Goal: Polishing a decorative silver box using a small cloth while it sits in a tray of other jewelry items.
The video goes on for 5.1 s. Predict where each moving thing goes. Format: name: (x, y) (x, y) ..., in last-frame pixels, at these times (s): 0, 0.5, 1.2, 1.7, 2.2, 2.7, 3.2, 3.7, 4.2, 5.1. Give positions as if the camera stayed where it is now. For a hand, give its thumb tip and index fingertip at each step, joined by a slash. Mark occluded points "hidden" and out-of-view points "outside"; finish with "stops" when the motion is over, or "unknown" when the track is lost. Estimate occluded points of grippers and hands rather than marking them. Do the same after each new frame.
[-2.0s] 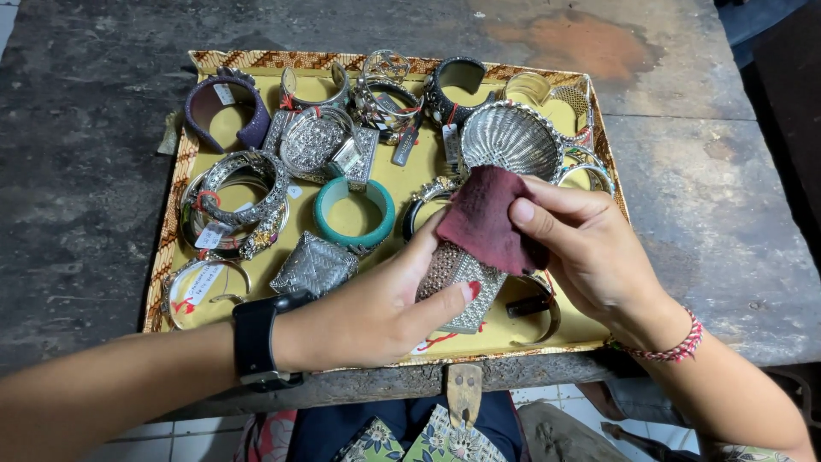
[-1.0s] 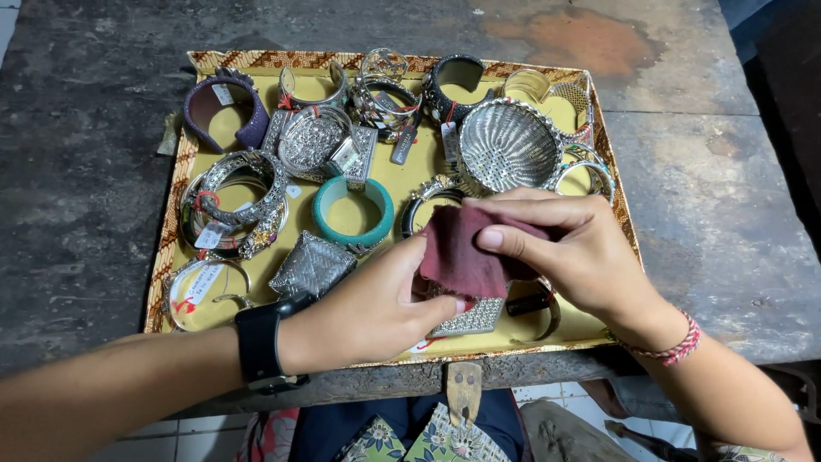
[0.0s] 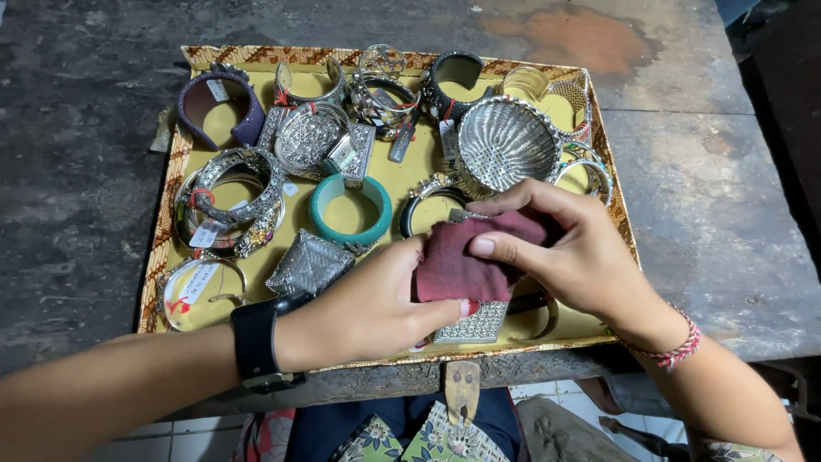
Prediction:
ornate rectangular silver box: (475, 278) (470, 278) (478, 260) (483, 261) (479, 269) (481, 276) (472, 281) (468, 283) (488, 269) (464, 280)
maroon polishing cloth: (470, 259) (468, 246) (494, 253) (494, 260) (494, 259) (503, 256) (529, 282) (526, 289) (516, 284) (518, 280)
left hand: (468, 304)/(479, 276) (469, 296)/(454, 295) (472, 293)/(478, 254) (470, 293)/(481, 256) (475, 299)/(481, 266) (472, 311)/(472, 277) (446, 317)/(472, 282) (436, 313)/(479, 259) (436, 312)/(464, 276) (436, 311)/(466, 274)
right hand: (476, 247)/(480, 221) (487, 230)/(474, 205) (515, 240)/(473, 189) (519, 238)/(482, 190) (520, 235)/(490, 202) (523, 234)/(490, 205) (529, 257)/(502, 243) (520, 264)/(505, 253) (533, 266)/(488, 243) (526, 246)/(495, 252)

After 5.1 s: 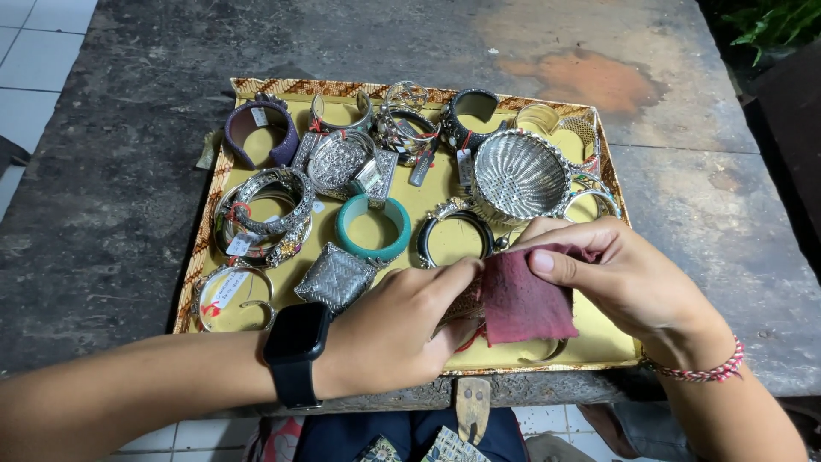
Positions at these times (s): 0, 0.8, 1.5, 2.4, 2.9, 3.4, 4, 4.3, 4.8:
ornate rectangular silver box: (475, 295) (486, 285) (495, 276) (494, 277) (495, 277) (494, 271) (491, 277) stops
maroon polishing cloth: (526, 296) (518, 308) (516, 307) (514, 301) (511, 300) (507, 290) (517, 293) (529, 302) (530, 310)
left hand: (448, 323)/(477, 290) (451, 331)/(485, 279) (440, 314)/(483, 270) (442, 310)/(481, 266) (436, 310)/(481, 261) (436, 308)/(478, 248) (448, 315)/(484, 269) (447, 318)/(485, 264) (444, 323)/(482, 266)
right hand: (534, 264)/(504, 270) (504, 287)/(521, 287) (512, 293)/(493, 266) (519, 284)/(490, 254) (516, 288)/(490, 252) (514, 278)/(498, 244) (518, 283)/(509, 260) (529, 275)/(512, 262) (530, 282)/(514, 270)

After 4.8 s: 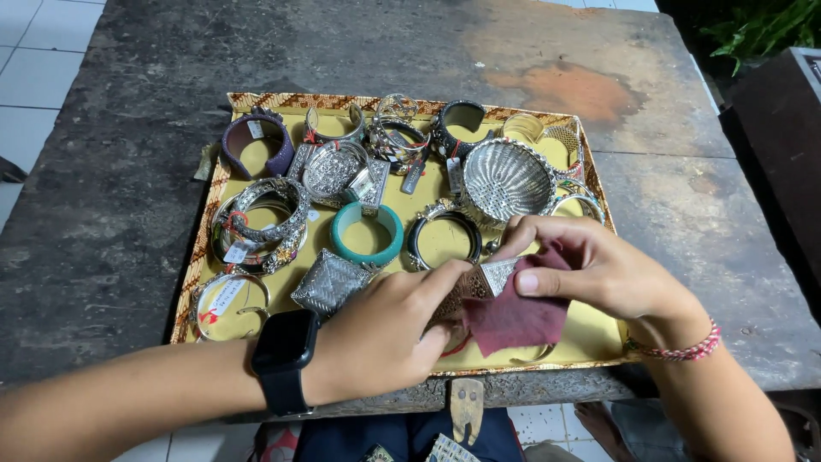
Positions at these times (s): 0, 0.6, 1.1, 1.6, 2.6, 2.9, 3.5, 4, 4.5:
ornate rectangular silver box: (480, 286) (475, 291) (483, 284) (483, 287) (472, 292) (469, 303) (449, 257) (450, 262) (449, 251)
maroon polishing cloth: (516, 312) (507, 316) (538, 317) (531, 312) (508, 316) (498, 321) (536, 212) (480, 332) (462, 317)
left hand: (434, 326)/(470, 271) (426, 328)/(472, 282) (463, 311)/(484, 266) (452, 312)/(484, 268) (423, 310)/(472, 267) (427, 310)/(471, 272) (450, 249)/(466, 225) (449, 264)/(475, 226) (444, 258)/(435, 172)
right hand: (515, 284)/(500, 273) (504, 299)/(497, 274) (542, 287)/(500, 265) (530, 275)/(497, 266) (507, 280)/(482, 278) (489, 302)/(481, 289) (555, 199)/(538, 177) (506, 305)/(473, 321) (464, 302)/(473, 183)

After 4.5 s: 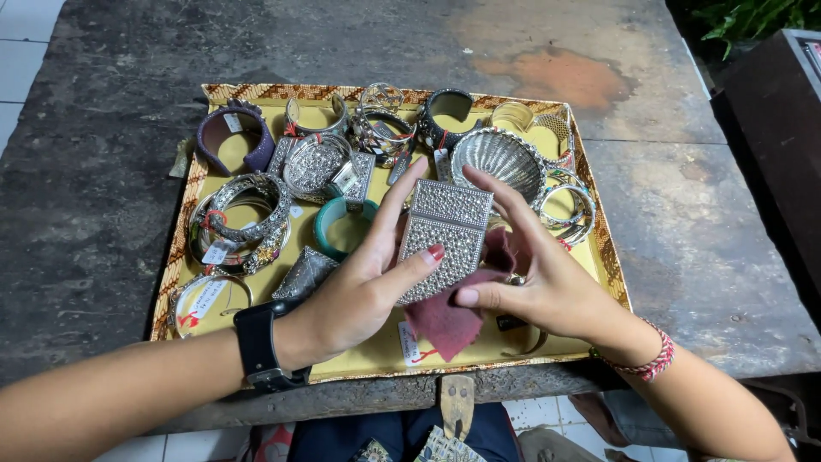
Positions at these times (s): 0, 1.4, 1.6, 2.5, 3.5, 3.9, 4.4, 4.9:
ornate rectangular silver box: (443, 244) (451, 249) (454, 267) (450, 251) (443, 247) (450, 267) (454, 275) (455, 275)
maroon polishing cloth: (457, 312) (466, 288) (474, 247) (467, 290) (458, 310) (481, 245) (478, 230) (481, 232)
left hand: (436, 251)/(426, 161) (436, 254)/(437, 171) (441, 263)/(436, 182) (438, 254)/(434, 175) (434, 249)/(423, 172) (440, 265)/(435, 178) (444, 265)/(445, 188) (445, 267)/(446, 191)
right hand: (458, 296)/(466, 172) (477, 265)/(470, 198) (495, 235)/(471, 203) (477, 273)/(469, 202) (463, 321)/(465, 183) (499, 234)/(477, 200) (511, 218)/(499, 227) (502, 215)/(478, 217)

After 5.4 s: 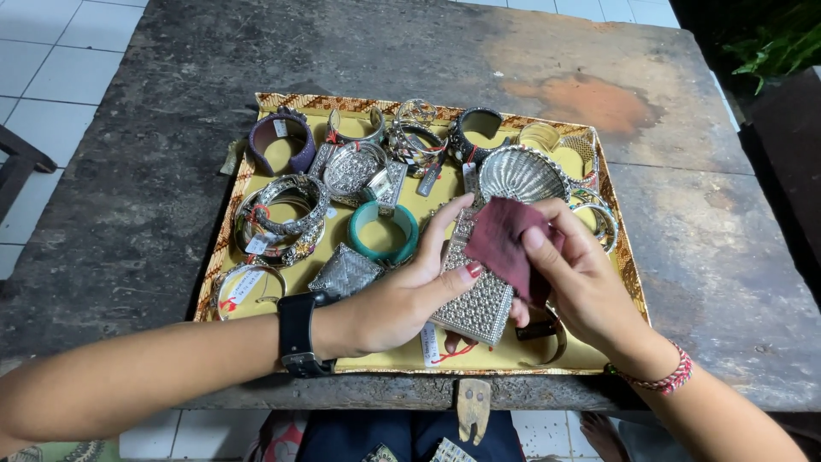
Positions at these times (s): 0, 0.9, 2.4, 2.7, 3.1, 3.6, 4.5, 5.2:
ornate rectangular silver box: (477, 277) (480, 282) (480, 283) (479, 307) (481, 320) (487, 332) (494, 346) (485, 307)
maroon polishing cloth: (507, 244) (511, 245) (474, 344) (502, 264) (502, 275) (525, 276) (523, 293) (525, 277)
left hand: (474, 268)/(472, 196) (476, 276)/(475, 200) (490, 375)/(458, 216) (498, 402)/(527, 321) (495, 415)/(492, 228) (474, 441)/(497, 255) (476, 447)/(534, 301) (477, 412)/(521, 247)
right hand: (529, 238)/(524, 240) (533, 239)/(522, 244) (491, 354)/(479, 215) (514, 260)/(497, 246) (519, 274)/(498, 246) (536, 271)/(510, 260) (551, 296)/(531, 284) (531, 299)/(502, 231)

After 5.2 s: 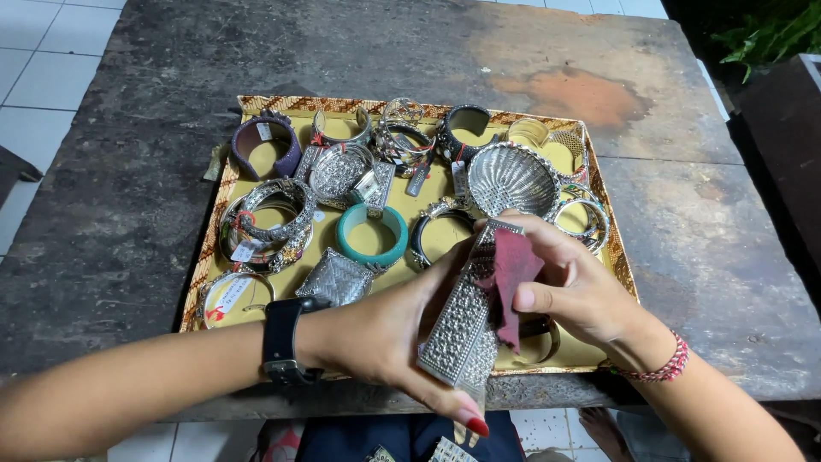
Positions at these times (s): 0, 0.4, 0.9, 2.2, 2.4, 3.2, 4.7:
ornate rectangular silver box: (472, 308) (481, 317) (456, 263) (475, 272) (467, 271) (471, 264) (456, 271)
maroon polishing cloth: (513, 276) (500, 259) (531, 282) (453, 282) (448, 316) (466, 311) (510, 275)
left hand: (463, 418)/(507, 246) (488, 415)/(503, 251) (477, 331)/(445, 187) (474, 337)/(470, 296) (465, 331)/(462, 215) (420, 319)/(480, 223) (478, 350)/(460, 200)
right hand: (519, 298)/(489, 229) (527, 261)/(480, 249) (541, 287)/(521, 281) (478, 282)/(478, 231) (462, 307)/(478, 228) (492, 263)/(489, 238) (529, 267)/(560, 290)

